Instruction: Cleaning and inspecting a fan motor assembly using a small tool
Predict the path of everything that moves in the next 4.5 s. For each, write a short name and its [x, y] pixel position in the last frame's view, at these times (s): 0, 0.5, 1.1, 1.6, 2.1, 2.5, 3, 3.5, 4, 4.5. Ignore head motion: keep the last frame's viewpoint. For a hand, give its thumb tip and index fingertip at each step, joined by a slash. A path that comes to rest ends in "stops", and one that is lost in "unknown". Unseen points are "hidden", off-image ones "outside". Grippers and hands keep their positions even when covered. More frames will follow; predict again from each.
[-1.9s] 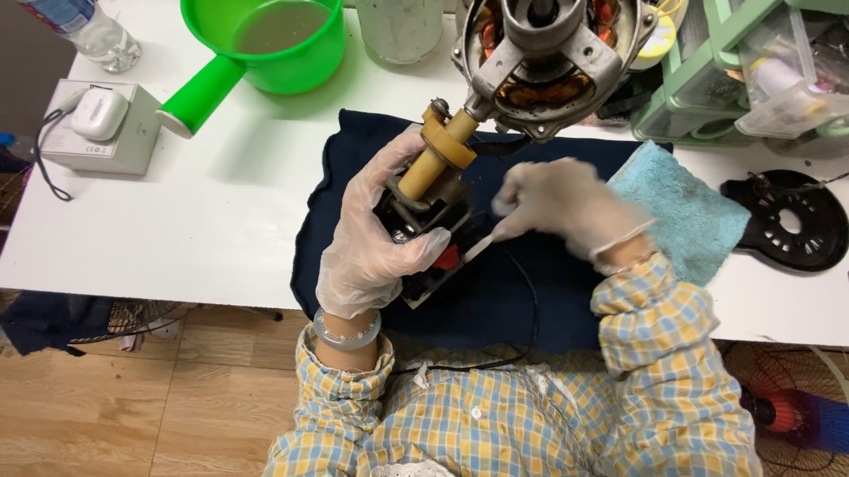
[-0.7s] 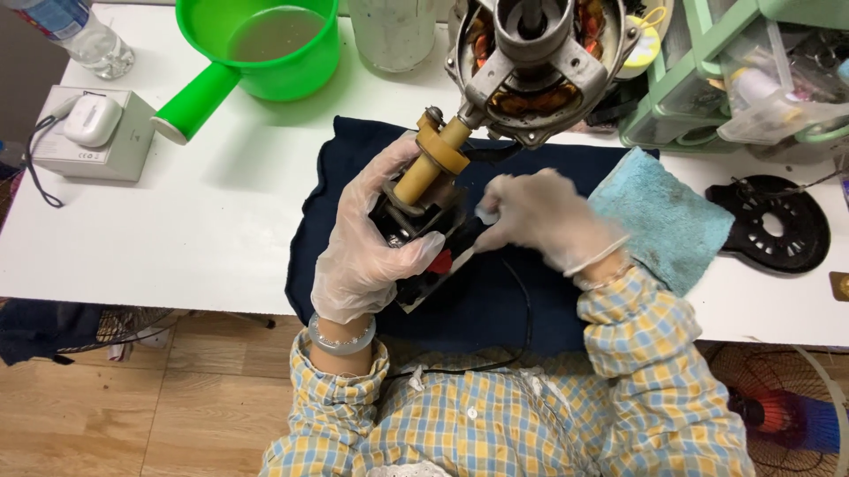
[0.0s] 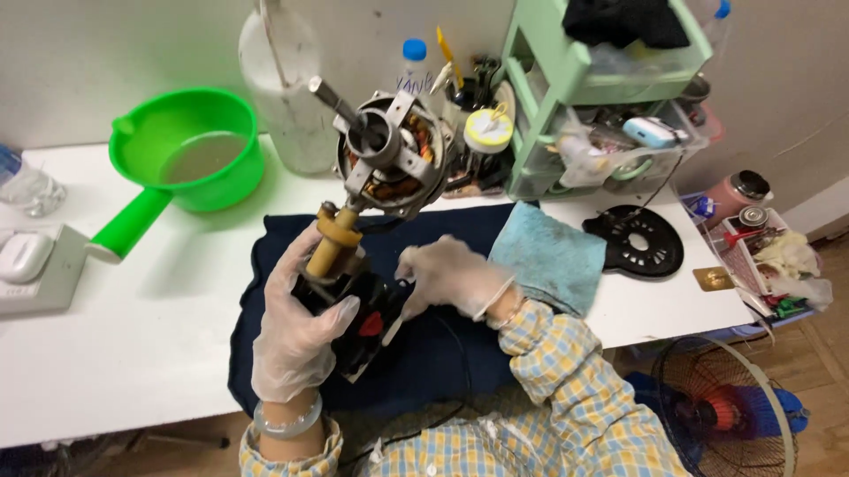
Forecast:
fan motor assembly with black base: [348, 228] [348, 221] [348, 220] [349, 220] [349, 222] [346, 220] [343, 228] [356, 245] [345, 236] [343, 231]
small white brush: [394, 329] [405, 306] [386, 324] [401, 300] [397, 316] [393, 322] [395, 320] [396, 322] [401, 310] [400, 316]
left hand: [357, 299]/[331, 226] [357, 298]/[326, 221] [356, 301]/[327, 224] [355, 301]/[325, 222] [357, 300]/[326, 221] [354, 297]/[325, 222] [351, 303]/[319, 228] [339, 292]/[343, 251] [350, 313]/[317, 241] [348, 305]/[319, 235]
right hand: [407, 312]/[406, 276] [413, 300]/[412, 264] [391, 317]/[395, 269] [409, 294]/[410, 255] [408, 308]/[408, 267] [402, 309]/[405, 269] [401, 306]/[405, 270] [406, 311]/[406, 265] [409, 300]/[410, 266] [411, 305]/[411, 268]

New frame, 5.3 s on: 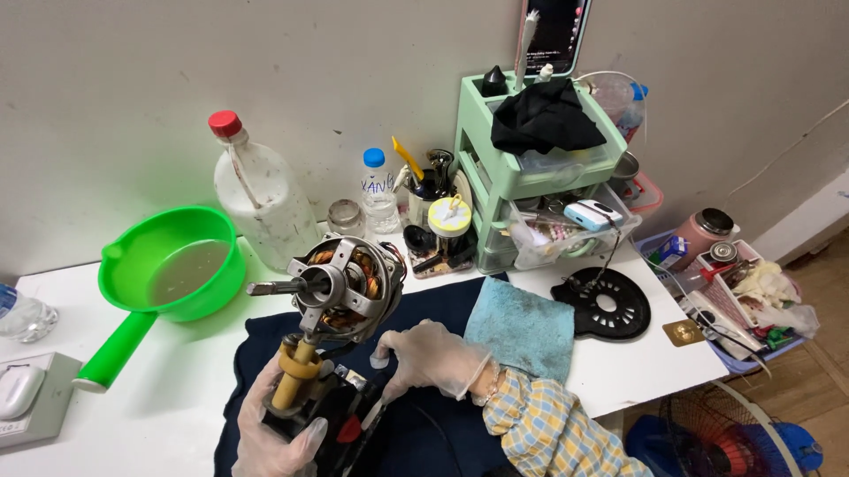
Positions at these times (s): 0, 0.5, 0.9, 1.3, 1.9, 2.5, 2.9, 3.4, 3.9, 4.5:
left hand: [320, 423]/[293, 344] [323, 421]/[295, 344] [321, 422]/[294, 343] [324, 421]/[299, 344] [323, 424]/[301, 349] [316, 431]/[304, 351] [319, 431]/[311, 345] [322, 427]/[305, 346] [323, 428]/[303, 344] [330, 434]/[301, 353]

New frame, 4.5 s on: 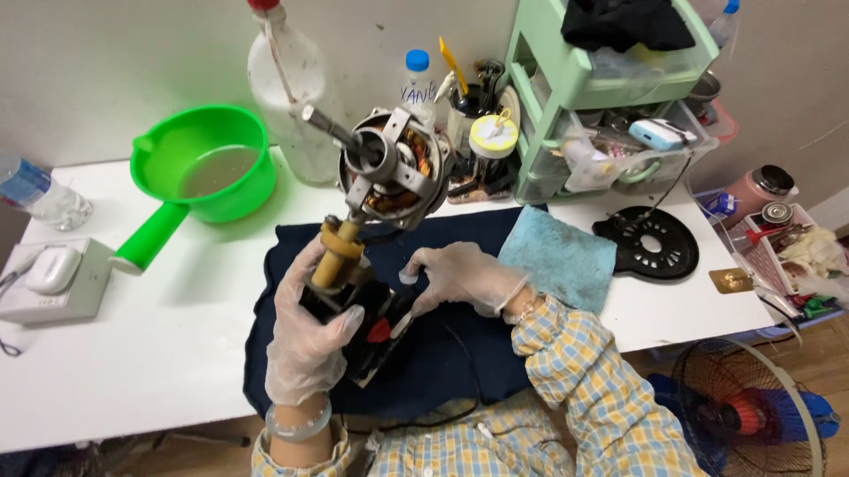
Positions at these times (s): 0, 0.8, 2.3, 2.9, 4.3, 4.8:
right hand: [411, 313]/[415, 273] [414, 310]/[415, 271] [417, 317]/[418, 285] [424, 309]/[432, 281] [422, 317]/[433, 290] [420, 318]/[432, 290]

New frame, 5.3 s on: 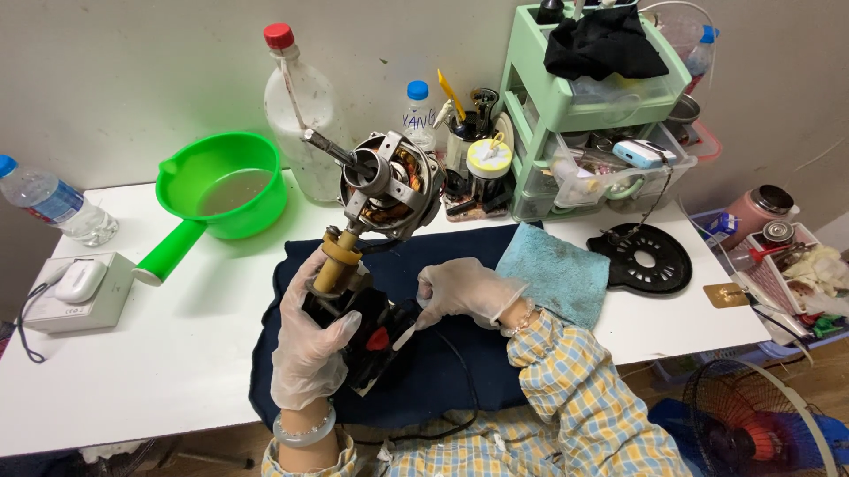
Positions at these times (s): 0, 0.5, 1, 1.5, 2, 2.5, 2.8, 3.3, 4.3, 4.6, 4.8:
left hand: [356, 315]/[329, 248] [356, 316]/[330, 248] [360, 318]/[334, 250] [366, 324]/[338, 253] stops

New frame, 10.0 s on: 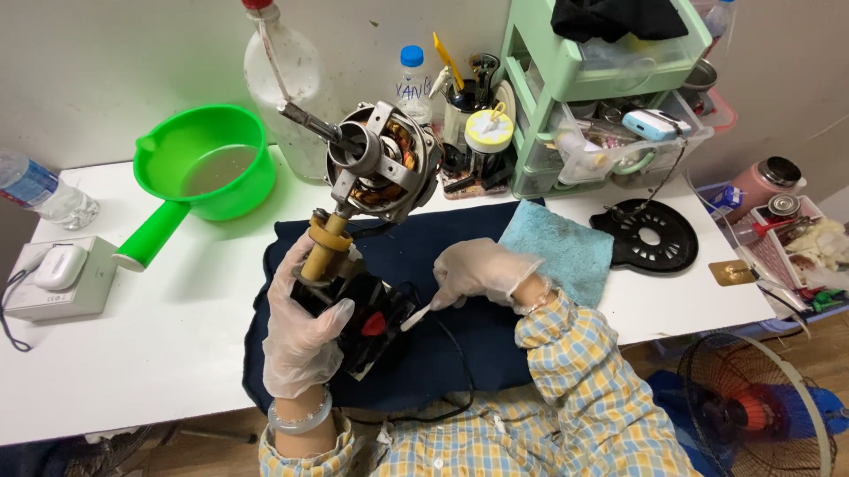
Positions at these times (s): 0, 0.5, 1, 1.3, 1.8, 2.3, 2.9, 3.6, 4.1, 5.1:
right hand: [426, 299]/[446, 296] [425, 310]/[444, 301] [427, 312]/[448, 306] [430, 318]/[448, 306] [434, 311]/[454, 300] [431, 314]/[451, 303] [434, 310]/[455, 300] [428, 302]/[452, 298] [427, 311]/[448, 305] [430, 317]/[450, 306]

